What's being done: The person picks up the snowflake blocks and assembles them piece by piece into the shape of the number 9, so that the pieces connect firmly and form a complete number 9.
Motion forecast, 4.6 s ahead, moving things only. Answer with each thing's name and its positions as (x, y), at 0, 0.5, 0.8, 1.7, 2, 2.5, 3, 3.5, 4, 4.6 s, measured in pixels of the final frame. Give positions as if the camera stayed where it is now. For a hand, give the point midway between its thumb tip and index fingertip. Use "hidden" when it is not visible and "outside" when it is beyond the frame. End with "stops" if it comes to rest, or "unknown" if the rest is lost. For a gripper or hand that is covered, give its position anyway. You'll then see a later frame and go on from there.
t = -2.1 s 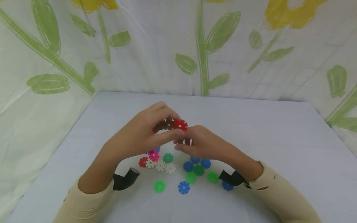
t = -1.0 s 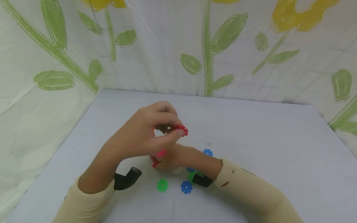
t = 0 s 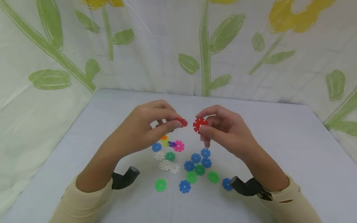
multicolored snowflake block chain: (164, 138) (166, 144) (166, 149) (165, 156) (170, 154) (155, 144) (149, 142) (152, 144) (162, 154) (163, 157)
red snowflake block: (200, 125) (198, 128) (198, 129) (201, 134) (199, 128) (186, 118) (178, 115) (181, 119) (191, 129) (190, 130)
blue snowflake block: (206, 162) (206, 162) (206, 162) (206, 162) (206, 162) (206, 162) (206, 162) (205, 161) (206, 128) (207, 131)
left hand: (179, 128) (182, 131) (182, 133) (186, 130) (193, 131) (183, 112) (178, 114) (181, 123) (191, 132) (193, 134)
right hand: (196, 126) (195, 127) (196, 128) (195, 136) (197, 132) (190, 130) (205, 164) (205, 163) (201, 136) (203, 137)

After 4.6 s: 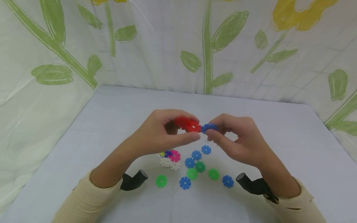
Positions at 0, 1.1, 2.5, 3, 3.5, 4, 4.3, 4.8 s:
multicolored snowflake block chain: (165, 154) (175, 132) (168, 150) (176, 146) (182, 143) (176, 141) (182, 149) (173, 152)
red snowflake block: (193, 127) (184, 130) hidden hidden (179, 126) (172, 123) (179, 132) (170, 130)
blue snowflake block: (209, 128) (199, 128) (192, 127) (196, 126) (203, 128) (199, 121) (193, 131) (185, 124)
blue snowflake block: (190, 163) (190, 163) (205, 130) (204, 128) (206, 128) (203, 123) (199, 130) (192, 125)
left hand: (195, 132) (193, 137) (184, 123) (188, 123) (192, 129) (191, 125) (196, 135) (189, 131)
right hand: (204, 134) (198, 144) (203, 127) (203, 125) (204, 126) (203, 123) (202, 126) (194, 152)

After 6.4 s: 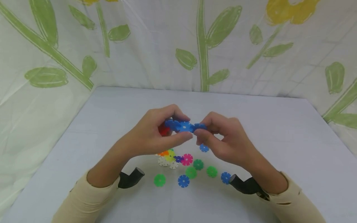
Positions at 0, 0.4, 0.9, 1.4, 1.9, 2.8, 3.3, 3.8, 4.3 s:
multicolored snowflake block chain: (164, 153) (167, 154) (164, 151) (167, 149) (168, 140) (169, 139) (170, 143) (173, 149) (173, 142)
blue snowflake block: (172, 125) (170, 129) (171, 127) (168, 123) (161, 120) (163, 118) (165, 124) (168, 131) (167, 126)
blue snowflake block: (185, 128) (183, 131) (183, 129) (178, 123) hidden hidden hidden hidden hidden
blue snowflake block: (200, 126) (200, 130) (197, 128) (189, 125) (182, 119) (185, 118) (189, 122) (191, 130) (189, 125)
blue snowflake block: (204, 147) (204, 147) (204, 147) (204, 147) (204, 147) (197, 127) (198, 128) (202, 134) (198, 129)
left hand: (186, 131) (185, 137) (185, 134) (183, 129) (178, 121) (180, 120) (183, 124) (186, 130) (186, 126)
right hand: (194, 135) (193, 138) (190, 135) (194, 143) (203, 146) (196, 127) (197, 126) (199, 128) (195, 126)

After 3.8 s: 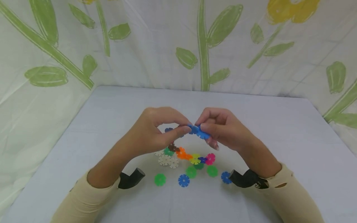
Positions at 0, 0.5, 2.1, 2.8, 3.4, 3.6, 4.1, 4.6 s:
multicolored snowflake block chain: (173, 148) (174, 142) (151, 146) (155, 146) (163, 155) (163, 157) (163, 159) (168, 160)
blue snowflake block: (168, 130) (167, 125) (150, 124) (155, 124) hidden hidden hidden hidden
blue snowflake block: (192, 129) (190, 124) (164, 122) (169, 121) hidden hidden hidden hidden
blue snowflake block: (203, 133) (199, 129) (173, 126) (178, 125) (187, 130) (189, 133) (189, 134) (191, 136)
blue snowflake block: hidden hidden hidden (201, 151) (202, 133) stops
left hand: (187, 130) (187, 125) (173, 132) (177, 130) (188, 135) (189, 137) (190, 139) (193, 142)

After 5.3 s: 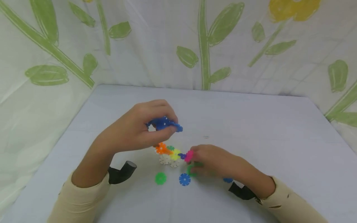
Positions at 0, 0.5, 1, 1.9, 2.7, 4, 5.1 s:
multicolored snowflake block chain: (160, 147) (154, 149) (163, 141) (184, 147) (187, 151) (173, 139) (176, 147)
blue snowflake block: (177, 128) (178, 126) (172, 109) (196, 128) hidden hidden hidden
blue snowflake block: (185, 179) (187, 184) (191, 172) (206, 133) (205, 135) (183, 120) (193, 127)
blue snowflake block: (228, 180) (228, 180) (228, 180) (228, 180) (228, 180) hidden (208, 129)
left hand: (172, 131) (172, 126) (166, 111) (193, 131) (198, 138) (184, 123) (192, 130)
right hand: (189, 168) (184, 183) (200, 146) (205, 131) (203, 131) (218, 153) (206, 133)

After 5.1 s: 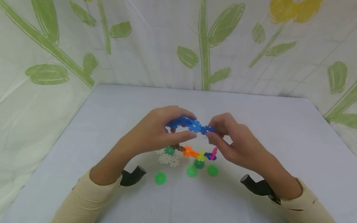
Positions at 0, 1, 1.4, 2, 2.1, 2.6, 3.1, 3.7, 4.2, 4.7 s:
multicolored snowflake block chain: (177, 147) (181, 150) (177, 148) (163, 159) (158, 159) (159, 155) (167, 148) (180, 151) (186, 147) (187, 158)
blue snowflake block: (195, 126) (193, 130) (177, 129) (171, 135) (169, 134) (164, 133) hidden hidden hidden hidden
blue snowflake block: (209, 129) (206, 130) (189, 132) (183, 140) (182, 139) (176, 136) (179, 129) (188, 130) (190, 131) (181, 136)
white snowflake block: (174, 162) (174, 162) (174, 162) hidden hidden hidden (196, 132) (195, 136) (196, 136) (191, 135)
left hand: (193, 130) (195, 136) (182, 134) (175, 143) (174, 142) (170, 138) (175, 133) (183, 134) (187, 134) (194, 141)
right hand: (206, 133) (203, 134) (201, 127) (174, 159) (172, 159) (179, 160) (191, 136) (192, 136) (195, 135) (193, 132)

